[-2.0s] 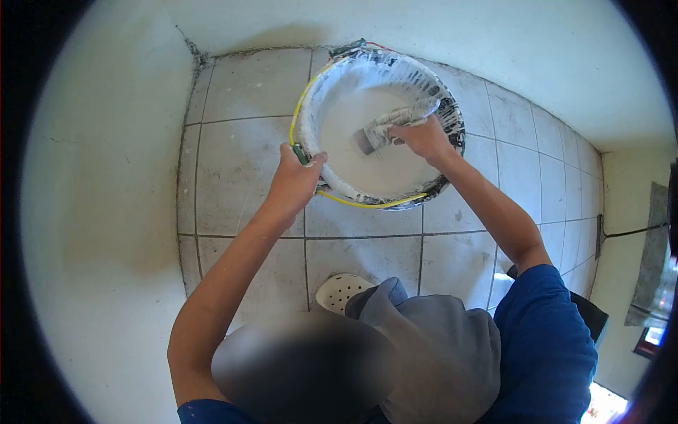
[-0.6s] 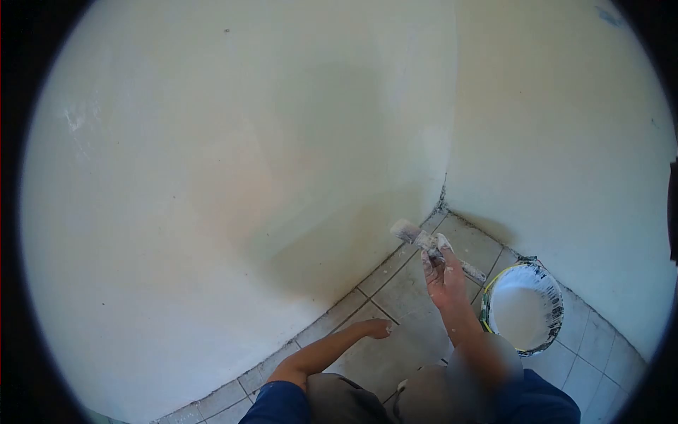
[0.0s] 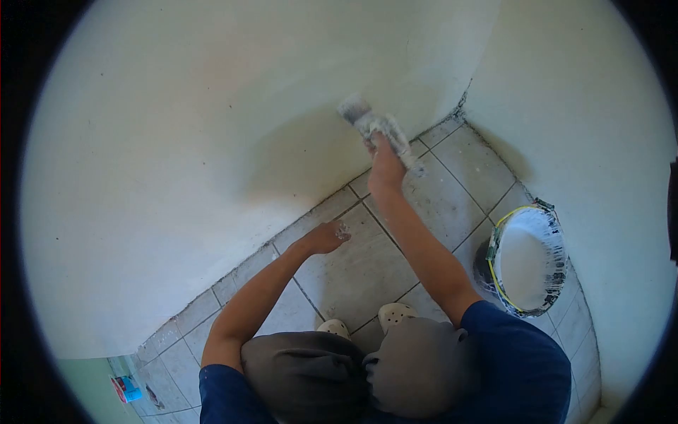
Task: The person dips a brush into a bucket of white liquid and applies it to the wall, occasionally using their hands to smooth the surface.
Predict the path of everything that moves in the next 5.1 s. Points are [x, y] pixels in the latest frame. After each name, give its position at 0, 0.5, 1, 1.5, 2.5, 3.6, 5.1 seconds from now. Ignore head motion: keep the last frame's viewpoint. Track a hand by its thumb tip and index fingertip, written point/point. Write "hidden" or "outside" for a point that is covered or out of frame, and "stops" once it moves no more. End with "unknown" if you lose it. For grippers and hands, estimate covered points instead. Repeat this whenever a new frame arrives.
paint-covered flat brush: [378, 127] [410, 86] [386, 153] [381, 181] [441, 72] [572, 286] [506, 221]
black paint bucket with yellow handle: [523, 260] [523, 260] [523, 260] [523, 260] [523, 260] [528, 255] [501, 232]
left hand: [351, 238]/[344, 230] [368, 237]/[361, 231] [360, 239]/[352, 233] [365, 238]/[356, 233] [365, 240]/[358, 236] [506, 214]/[497, 215] [442, 213]/[428, 208]
right hand: [378, 134]/[387, 125] [406, 84]/[415, 78] [384, 147]/[391, 143] [374, 170]/[380, 165] [439, 75]/[442, 70] [570, 283]/[575, 280] [499, 227]/[503, 216]

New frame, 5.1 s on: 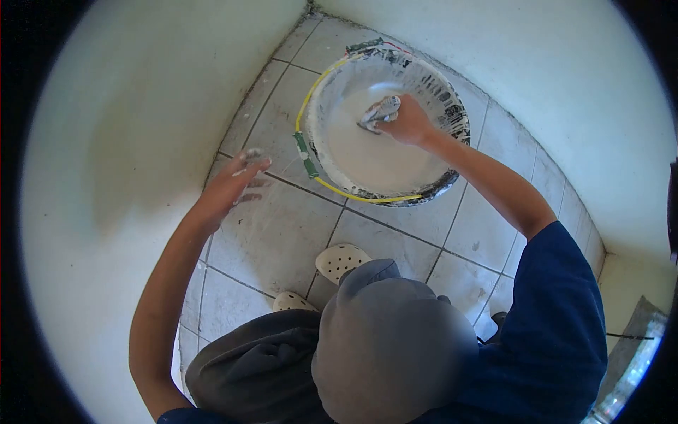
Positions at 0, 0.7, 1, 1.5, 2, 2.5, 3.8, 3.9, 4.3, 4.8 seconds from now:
paint-covered flat brush: [381, 112] [422, 108] [421, 91] [205, 161] [105, 110] [216, 164] [201, 188] [203, 182] hidden [63, 204]
left hand: [261, 158]/[262, 154] [263, 202]/[271, 200] [239, 201]/[247, 202] [212, 222]/[214, 223] [209, 226]/[213, 229] [214, 230]/[216, 231] [233, 245]/[226, 230] [237, 246]/[230, 232] [233, 244]/[226, 232] [233, 251]/[226, 239]
right hand: [375, 123]/[375, 107] [431, 123]/[429, 106] [438, 91]/[425, 80] [204, 161]/[210, 148] [101, 126]/[111, 104] [209, 161]/[213, 148] [186, 182]/[190, 166] [187, 181]/[191, 165] unknown

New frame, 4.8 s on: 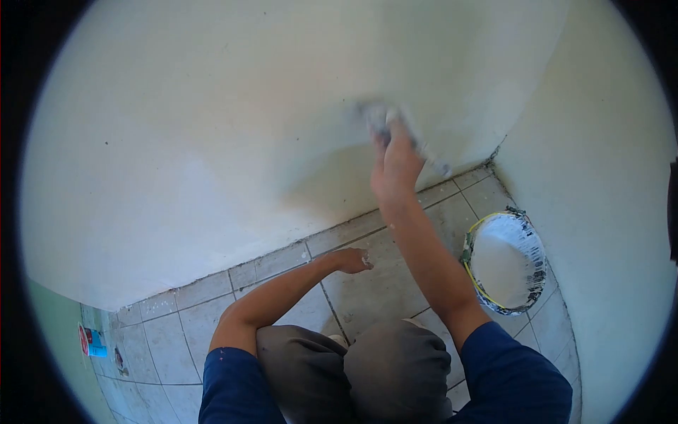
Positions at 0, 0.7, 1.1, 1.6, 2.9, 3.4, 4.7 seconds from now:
paint-covered flat brush: [394, 127] [381, 132] [374, 165] outside [316, 27] [322, 189] [296, 224]
left hand: [373, 267]/[365, 257] [369, 264]/[363, 253] [366, 254]/[356, 244] [370, 242]/[360, 237] [323, 206]/[315, 198] [320, 228]/[311, 228] [362, 265]/[349, 261]
right hand: [397, 120]/[402, 115] [383, 126]/[388, 120] [373, 166]/[382, 159] outside [325, 44]/[288, 33] [327, 187]/[314, 186] [302, 224]/[287, 223]

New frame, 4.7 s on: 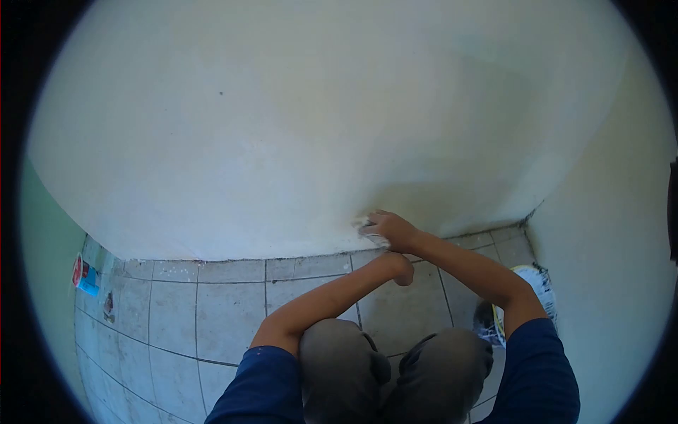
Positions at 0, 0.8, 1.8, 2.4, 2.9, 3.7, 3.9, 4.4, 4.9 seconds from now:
paint-covered flat brush: [371, 231] [535, 312] [499, 262] [403, 255] [414, 244] [409, 252] [441, 233] [431, 239] [402, 261]
left hand: [412, 282]/[398, 278] [506, 290]/[508, 277] [396, 282]/[388, 273] [359, 276]/[357, 273] [356, 269]/[355, 267] [353, 272]/[352, 270] [362, 273]/[361, 271] [374, 277]/[373, 274] [373, 282]/[370, 278]
right hand: [376, 233]/[364, 228] [533, 314]/[535, 309] [509, 268]/[506, 261] [404, 251]/[406, 251] [413, 240]/[415, 239] [409, 247]/[410, 245] [438, 233]/[439, 231] [428, 235]/[430, 233] [397, 252]/[400, 251]

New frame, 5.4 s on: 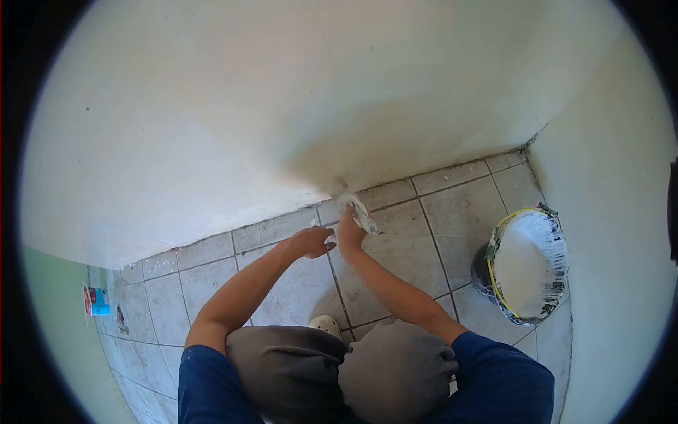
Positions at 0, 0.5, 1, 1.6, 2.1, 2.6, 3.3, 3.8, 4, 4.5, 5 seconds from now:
paint-covered flat brush: [356, 208] [492, 64] [522, 82] [536, 76] [486, 124] [445, 104] [419, 121] [247, 32] [306, 216] [297, 174] [561, 223]
left hand: [334, 246]/[332, 238] [354, 237]/[349, 230] [402, 193]/[399, 189] [415, 214]/[413, 205] [408, 221]/[406, 215] [389, 218]/[385, 213] [380, 212]/[379, 207] [336, 250]/[338, 240] [317, 265]/[323, 258] [327, 254]/[325, 248] [433, 245]/[432, 235]
right hand: [347, 201]/[353, 197] [483, 68]/[486, 62] [526, 81]/[526, 81] [544, 73]/[549, 78] [499, 110]/[502, 110] [450, 100]/[460, 100] [432, 115]/[440, 110] [247, 67]/[217, 40] [313, 205]/[294, 199] [311, 179]/[288, 171] [550, 227]/[551, 217]

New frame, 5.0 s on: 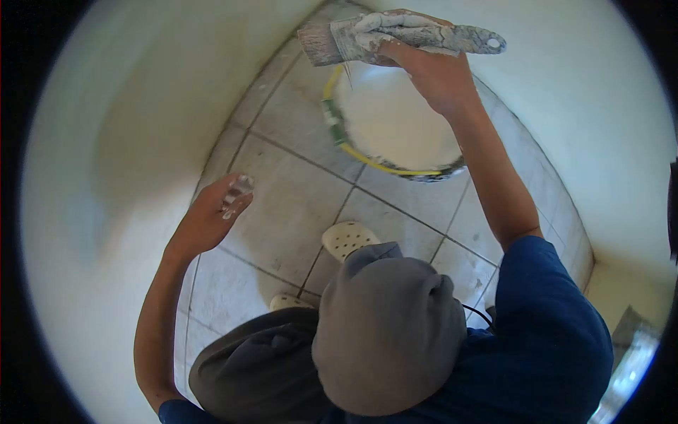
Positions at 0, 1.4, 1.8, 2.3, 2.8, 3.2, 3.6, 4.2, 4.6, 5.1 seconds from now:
paint-covered flat brush: [394, 38] [416, 101] [431, 86] [451, 119] [471, 178] [478, 177] [330, 115] [197, 238] [184, 247] [177, 256]
left hand: [251, 200]/[248, 185] [296, 145]/[300, 125] [247, 226]/[250, 213] [217, 264]/[216, 254] [374, 182]/[388, 144] [350, 185]/[358, 142] [244, 243]/[237, 233] [208, 333]/[201, 328] [200, 304]/[196, 297] [206, 289]/[205, 282]
right hand: [376, 56]/[370, 41] [428, 95]/[419, 88] [444, 79]/[434, 74] [451, 121]/[454, 109] [466, 176]/[472, 164] [475, 179]/[482, 168] [358, 123]/[346, 99] [188, 240]/[189, 230] [172, 248]/[174, 237] [168, 254]/[169, 246]

